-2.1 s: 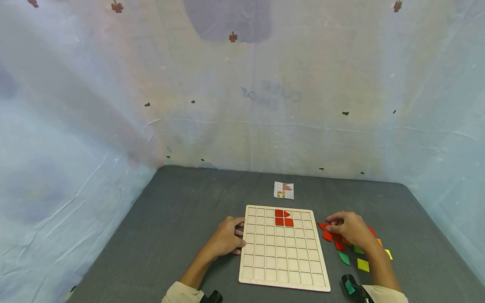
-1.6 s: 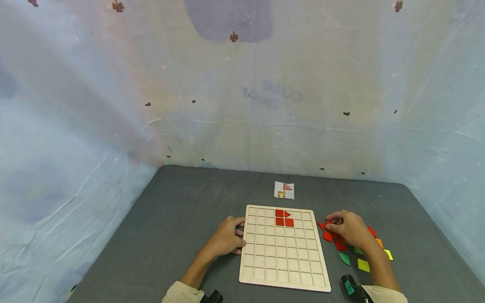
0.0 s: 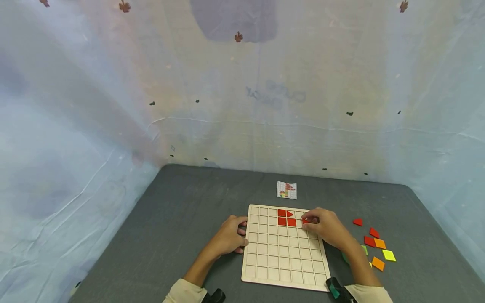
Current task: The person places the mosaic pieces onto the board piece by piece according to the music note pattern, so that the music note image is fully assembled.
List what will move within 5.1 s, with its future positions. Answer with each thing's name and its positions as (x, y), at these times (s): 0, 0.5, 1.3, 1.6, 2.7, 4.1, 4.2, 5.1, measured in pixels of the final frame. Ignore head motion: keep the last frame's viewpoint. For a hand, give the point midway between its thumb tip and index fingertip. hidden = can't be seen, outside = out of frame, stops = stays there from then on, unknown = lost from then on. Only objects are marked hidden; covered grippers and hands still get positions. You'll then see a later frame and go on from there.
red square mosaic piece: (330, 237) (330, 237) (330, 237) (330, 237) (330, 237) (332, 231) (332, 231) (320, 222)
right hand: (299, 224) (296, 224) (296, 225) (296, 223) (323, 221) (330, 233) (331, 233) (317, 226)

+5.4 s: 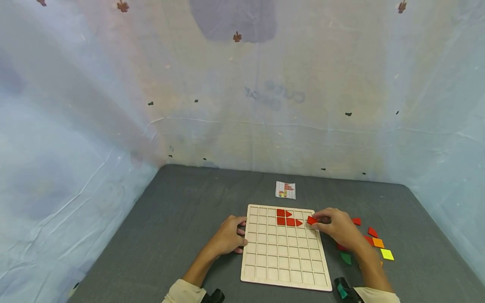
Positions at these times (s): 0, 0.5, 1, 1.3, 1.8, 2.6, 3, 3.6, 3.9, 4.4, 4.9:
red square mosaic piece: (311, 221) (300, 223) (292, 225) (287, 228) (283, 229) stops
right hand: (309, 225) (299, 226) (290, 229) (285, 230) (282, 232) (280, 234) (280, 233) (293, 228) (305, 225) (329, 228) (337, 234)

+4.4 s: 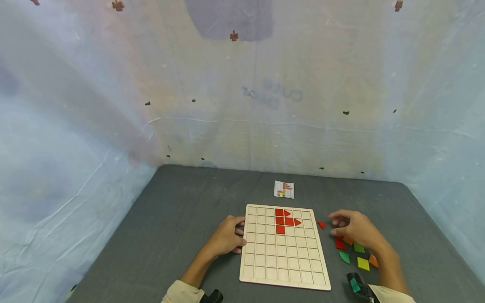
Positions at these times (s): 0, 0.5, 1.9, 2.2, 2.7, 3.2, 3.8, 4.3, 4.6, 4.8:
red square mosaic piece: (339, 237) (338, 234) (334, 227) (330, 224) (319, 222) (308, 224) (296, 228) (292, 229) stops
right hand: (327, 227) (336, 233) (333, 230) (328, 227) (316, 227) (306, 228) (294, 231) (290, 233) stops

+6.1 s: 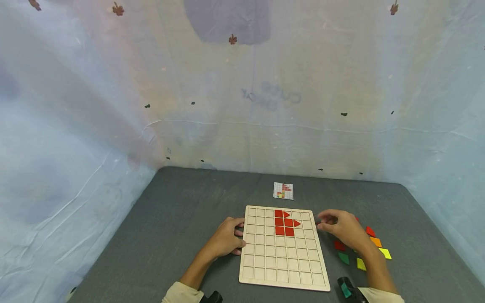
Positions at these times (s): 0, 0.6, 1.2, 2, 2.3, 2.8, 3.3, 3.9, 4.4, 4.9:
red square mosaic piece: (365, 240) (365, 240) (365, 240) (361, 236) (361, 235) (359, 232) (352, 228) (339, 226) (327, 227) (319, 227)
right hand: (315, 224) (337, 224) (355, 231) (357, 234) (359, 236) (358, 235) (350, 231) (336, 229) (326, 230) (315, 231)

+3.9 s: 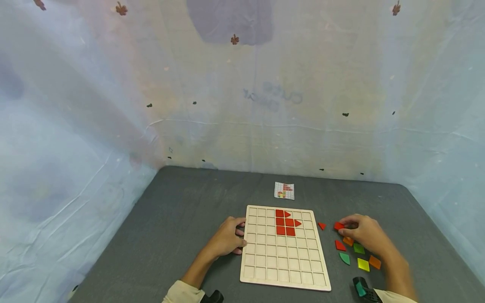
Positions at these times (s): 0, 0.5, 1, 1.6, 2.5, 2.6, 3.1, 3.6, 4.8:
red square mosaic piece: (339, 226) (328, 227) (320, 226) (310, 227) (301, 231) stops
right hand: (337, 229) (326, 230) (316, 230) (307, 231) (298, 235) (298, 235) (299, 234) (311, 229) (317, 230)

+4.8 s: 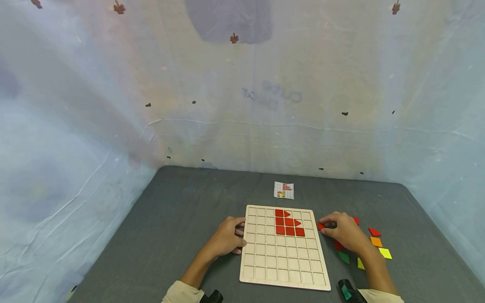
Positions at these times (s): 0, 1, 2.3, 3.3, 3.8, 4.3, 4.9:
red triangle mosaic piece: (321, 226) (321, 226) (309, 232) stops
right hand: (317, 229) (316, 229) (306, 235) (305, 236) (309, 230) (334, 232) (360, 237)

